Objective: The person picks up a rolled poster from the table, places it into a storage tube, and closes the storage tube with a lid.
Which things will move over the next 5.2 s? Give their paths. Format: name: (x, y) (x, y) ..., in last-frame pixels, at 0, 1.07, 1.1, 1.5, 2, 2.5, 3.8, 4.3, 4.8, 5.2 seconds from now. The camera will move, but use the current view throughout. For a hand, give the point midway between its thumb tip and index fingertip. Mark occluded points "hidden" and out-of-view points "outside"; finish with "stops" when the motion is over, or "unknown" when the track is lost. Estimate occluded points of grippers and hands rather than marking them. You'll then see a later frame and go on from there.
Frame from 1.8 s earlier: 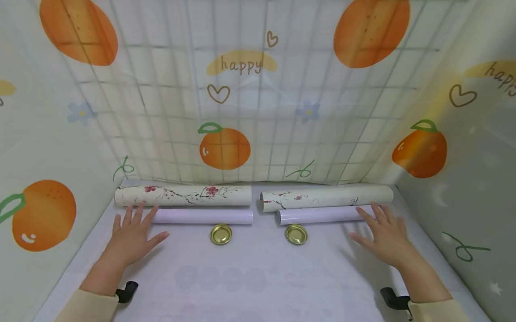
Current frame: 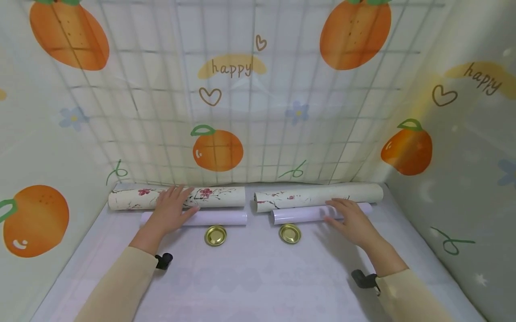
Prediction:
rolled lavender poster: (322, 214) (322, 214) (322, 214) (322, 214) (322, 214) (322, 215) (328, 214) (330, 213) (331, 209) (333, 203)

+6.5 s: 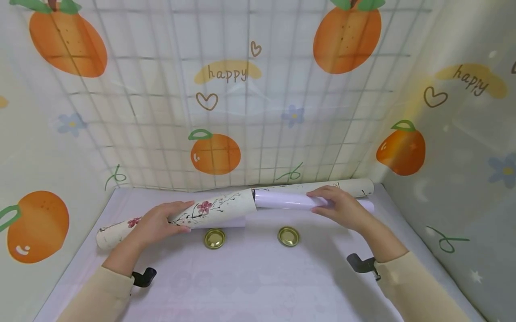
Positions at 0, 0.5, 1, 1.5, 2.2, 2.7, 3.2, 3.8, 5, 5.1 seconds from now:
white floral storage tube: (177, 218) (179, 222) (182, 222) (184, 223) (184, 225) stops
rolled lavender poster: (314, 202) (309, 205) (303, 207) (298, 206) (292, 209) (292, 210) (291, 209) (287, 210) (279, 212) (279, 212)
left hand: (211, 214) (213, 216) (217, 217) (217, 218) (219, 220) (219, 221) (218, 220) (220, 221) (223, 222) unknown
right hand: (324, 202) (320, 205) (315, 205) (310, 205) (305, 208) (307, 208) (322, 205) (321, 207) (314, 205) (318, 203)

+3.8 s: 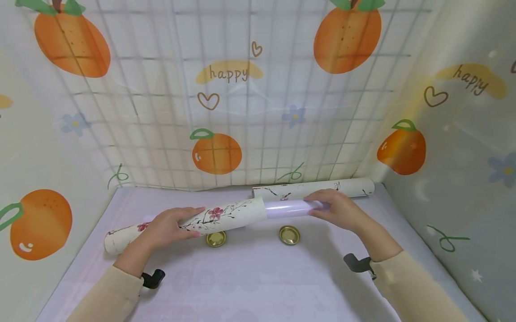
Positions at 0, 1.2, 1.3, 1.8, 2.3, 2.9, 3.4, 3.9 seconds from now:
rolled lavender poster: (288, 209) (280, 211) stops
right hand: (322, 206) (314, 204) (318, 202) (334, 201) (333, 204) (322, 206) (311, 210) (311, 208)

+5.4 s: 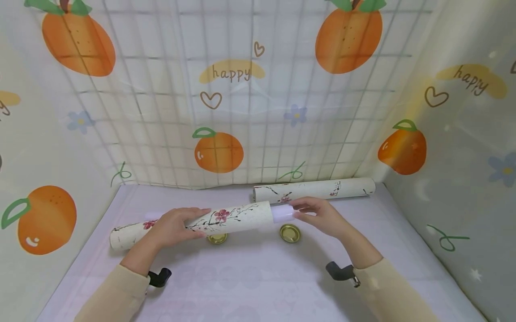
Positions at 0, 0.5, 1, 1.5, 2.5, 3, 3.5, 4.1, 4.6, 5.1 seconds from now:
right hand: (307, 207) (300, 209) (294, 210) (291, 212) (302, 213) (305, 218) (306, 222) (305, 225) (302, 229) (302, 230)

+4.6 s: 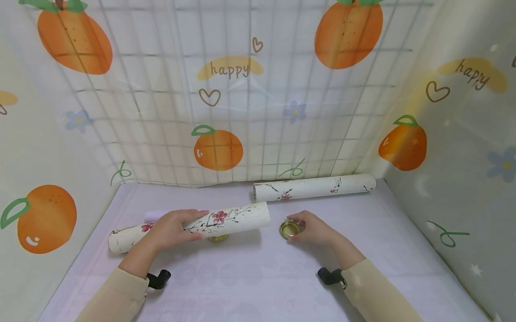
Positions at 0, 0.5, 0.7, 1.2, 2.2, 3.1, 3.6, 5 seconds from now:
round gold lid: (290, 230) (291, 229) (292, 228) (298, 221) (295, 212) (285, 209) (277, 209) (272, 214)
right hand: (303, 226) (302, 227) (304, 226) (309, 220) (307, 211) (297, 206) (293, 206) (287, 210)

